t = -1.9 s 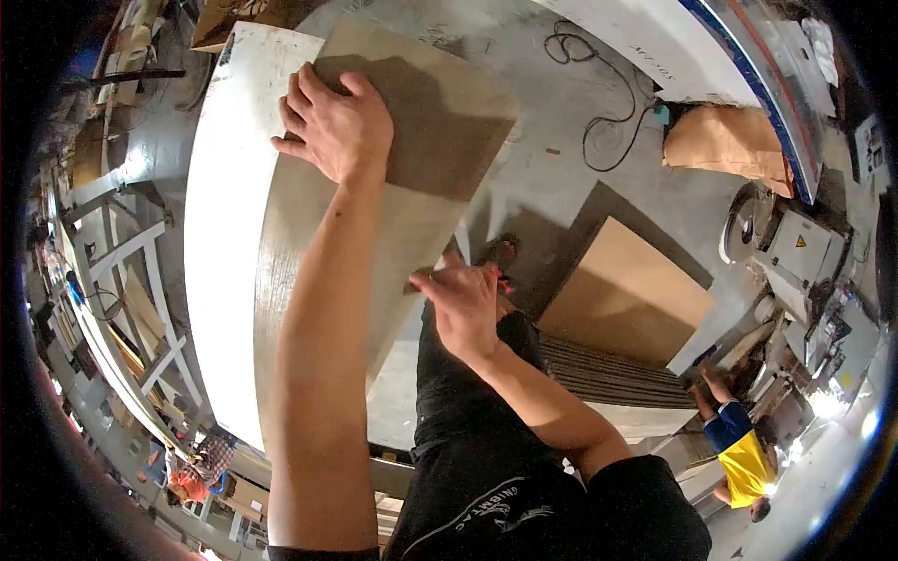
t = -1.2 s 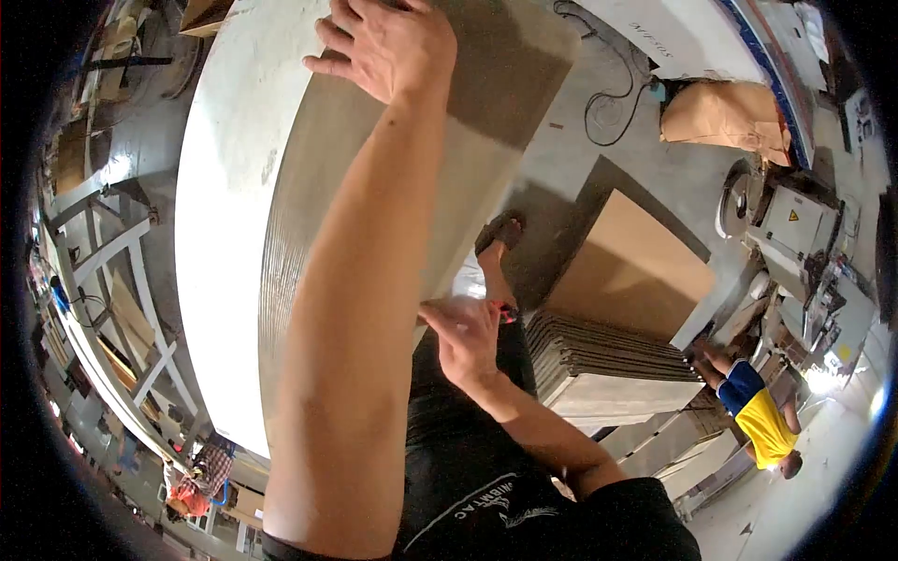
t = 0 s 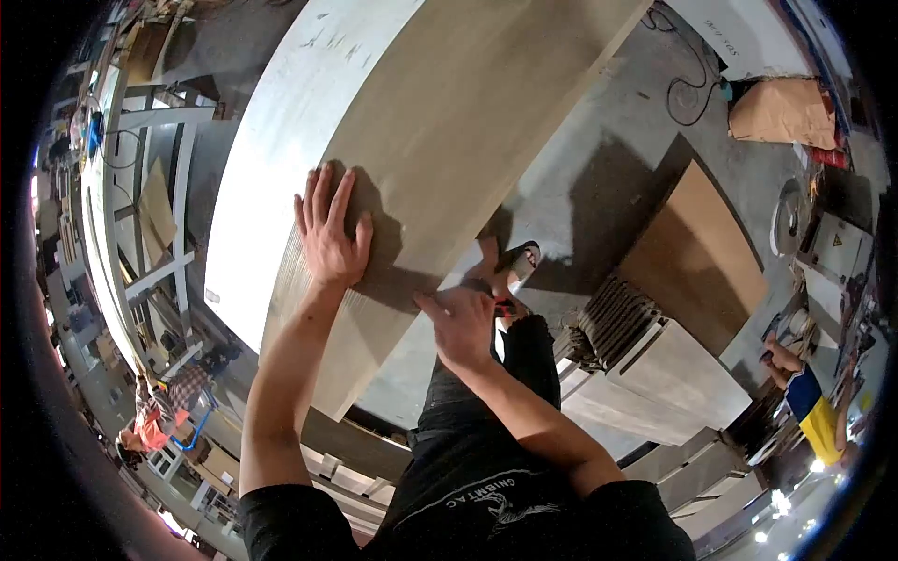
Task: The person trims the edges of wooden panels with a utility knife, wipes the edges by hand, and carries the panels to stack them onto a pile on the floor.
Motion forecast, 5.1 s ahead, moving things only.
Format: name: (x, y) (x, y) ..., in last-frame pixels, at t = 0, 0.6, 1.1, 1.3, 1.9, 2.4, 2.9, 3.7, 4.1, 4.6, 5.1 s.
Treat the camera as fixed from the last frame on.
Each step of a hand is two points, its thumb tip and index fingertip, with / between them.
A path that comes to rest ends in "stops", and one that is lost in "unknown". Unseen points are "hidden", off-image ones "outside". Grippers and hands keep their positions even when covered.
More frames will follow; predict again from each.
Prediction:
red and black utility knife: (477, 304) (466, 295) (382, 396) (394, 359) (356, 445) (365, 397) (362, 421) (375, 450) (438, 487) (446, 468) (476, 373)
left hand: (360, 215)/(350, 172) (353, 217)/(341, 178) (343, 292)/(334, 256) (318, 353)/(313, 324) (314, 354)/(310, 335) (312, 350)/(307, 334) (312, 350)/(306, 334) (309, 354)/(305, 337) (329, 371)/(313, 352) (427, 471)/(434, 457) (467, 402)/(454, 383)
right hand: (444, 308)/(425, 289) (446, 287)/(435, 270) (370, 390)/(358, 379) (387, 361)/(375, 351) (341, 439)/(330, 433) (360, 397)/(352, 389) (355, 418)/(348, 413) (363, 445)/(363, 438) (451, 479)/(452, 475) (461, 481)/(460, 476) (650, 401)/(666, 381)

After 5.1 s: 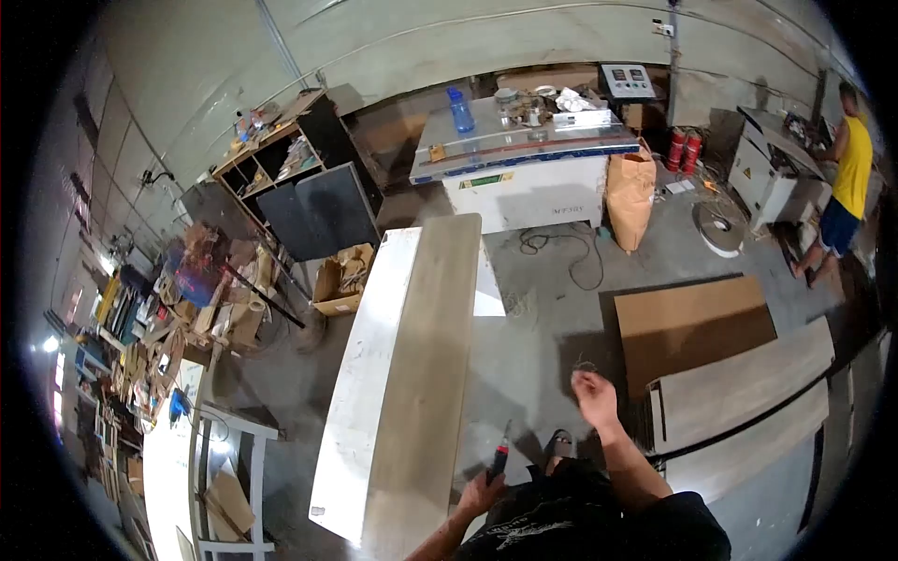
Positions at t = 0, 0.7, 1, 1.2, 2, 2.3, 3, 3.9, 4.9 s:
long grey-brown wood-grain panel: (425, 379) (425, 379) (425, 379) (425, 379) (425, 379) (425, 379) (443, 387) (420, 403) (421, 390)
red and black utility knife: (500, 459) (524, 300) (511, 238) (516, 222) (487, 182) (478, 207) (489, 217) (485, 259) (469, 221)
left hand: (503, 476)/(495, 477) (527, 309)/(527, 315) (515, 247)/(511, 247) (512, 232)/(505, 222) (496, 212)/(488, 206) (487, 248)/(466, 248) (508, 286)/(486, 289) (553, 307)/(545, 319) (426, 313)/(420, 315)
right hand: (575, 386)/(576, 374) (560, 306)/(563, 309) (535, 247)/(539, 235) (505, 230)/(505, 236) (482, 183)/(481, 189) (474, 210)/(473, 214) (473, 216)/(481, 221) (469, 248)/(474, 261) (457, 207)/(453, 218)

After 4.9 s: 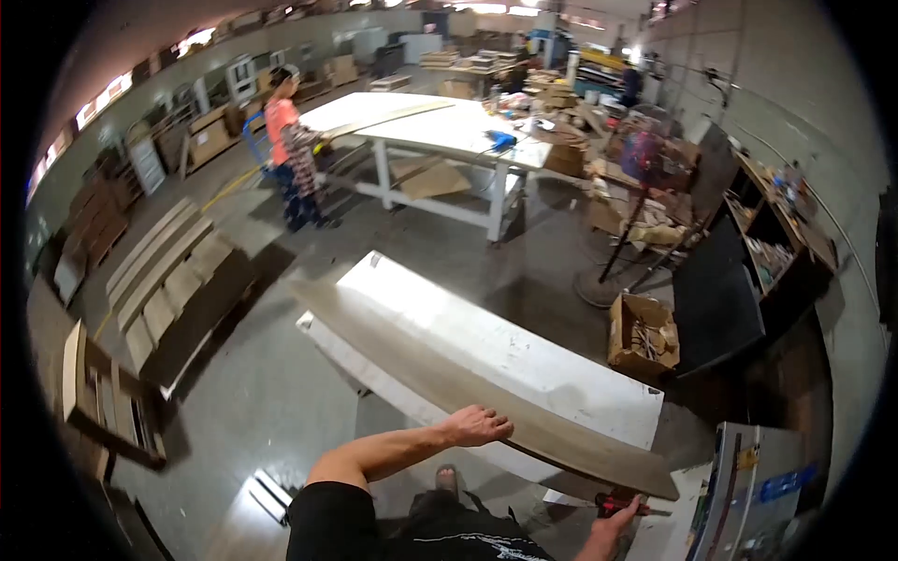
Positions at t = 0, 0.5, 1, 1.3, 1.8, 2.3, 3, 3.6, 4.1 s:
long grey-brown wood-grain panel: (470, 397) (526, 473) (604, 322) (243, 245) (148, 370) (181, 319) (181, 259) (188, 229) (181, 229)
red and black utility knife: (620, 506) (580, 535) (528, 530) (485, 504) (372, 407) (323, 268) (263, 192) (236, 168) (219, 175)
left hand: (502, 434)/(504, 426) (546, 476)/(537, 465) (464, 475)/(460, 443) (143, 367)/(154, 360) (64, 360)/(58, 351) (114, 338)/(120, 330) (152, 295)/(160, 296) (165, 262)/(170, 263) (168, 261)/(169, 262)
right hand: (643, 496)/(635, 487) (598, 527)/(587, 528) (542, 520)/(532, 524) (495, 494)/(487, 499) (365, 400)/(357, 400) (317, 261)/(323, 256) (259, 189)/(264, 188) (231, 167)/(237, 168) (215, 174)/(219, 177)

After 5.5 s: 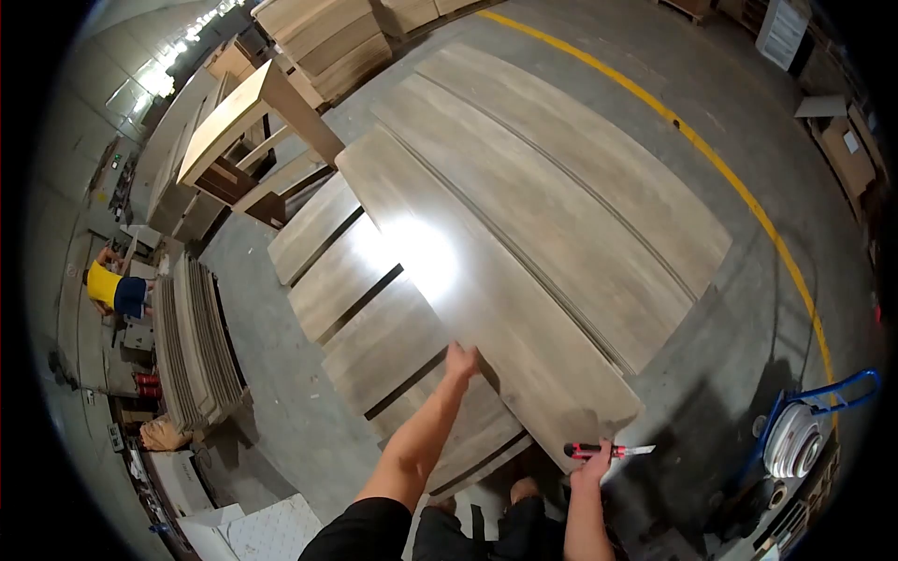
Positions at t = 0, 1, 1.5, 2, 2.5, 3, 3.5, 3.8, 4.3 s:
long grey-brown wood-grain panel: (484, 309) (475, 291) (477, 289) (432, 239) stops
red and black utility knife: (600, 450) (583, 425) (575, 420) (577, 481) (359, 495) (226, 498) (167, 414) (206, 398) (192, 401)
left hand: (476, 346)/(463, 337) (504, 352)/(500, 358) (507, 360)/(504, 361) (474, 498)/(475, 493) (325, 489)/(333, 488) (222, 493)/(229, 492) (227, 493)/(231, 491) (209, 480)/(211, 479) (173, 454)/(176, 454)
right hand: (605, 438)/(601, 435) (578, 416)/(579, 418) (572, 410)/(573, 412) (570, 469)/(568, 473) (342, 490)/(357, 482) (222, 498)/(233, 503) (164, 415)/(170, 417) (204, 401)/(208, 401) (191, 407)/(195, 408)

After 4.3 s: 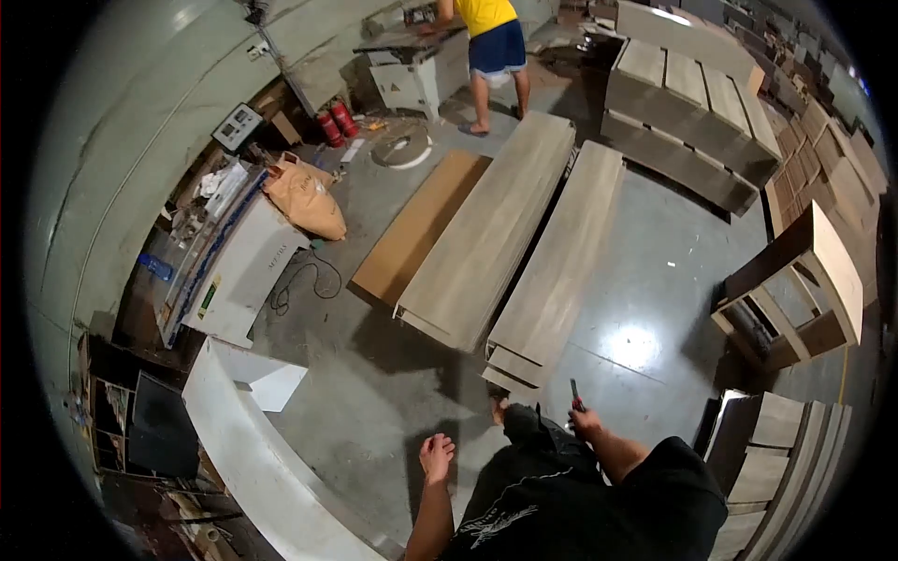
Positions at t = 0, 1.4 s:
red and black utility knife: (578, 407) (483, 297)
left hand: (438, 435)/(442, 435) (416, 279)/(411, 288)
right hand: (568, 412)/(569, 416) (473, 291)/(477, 298)

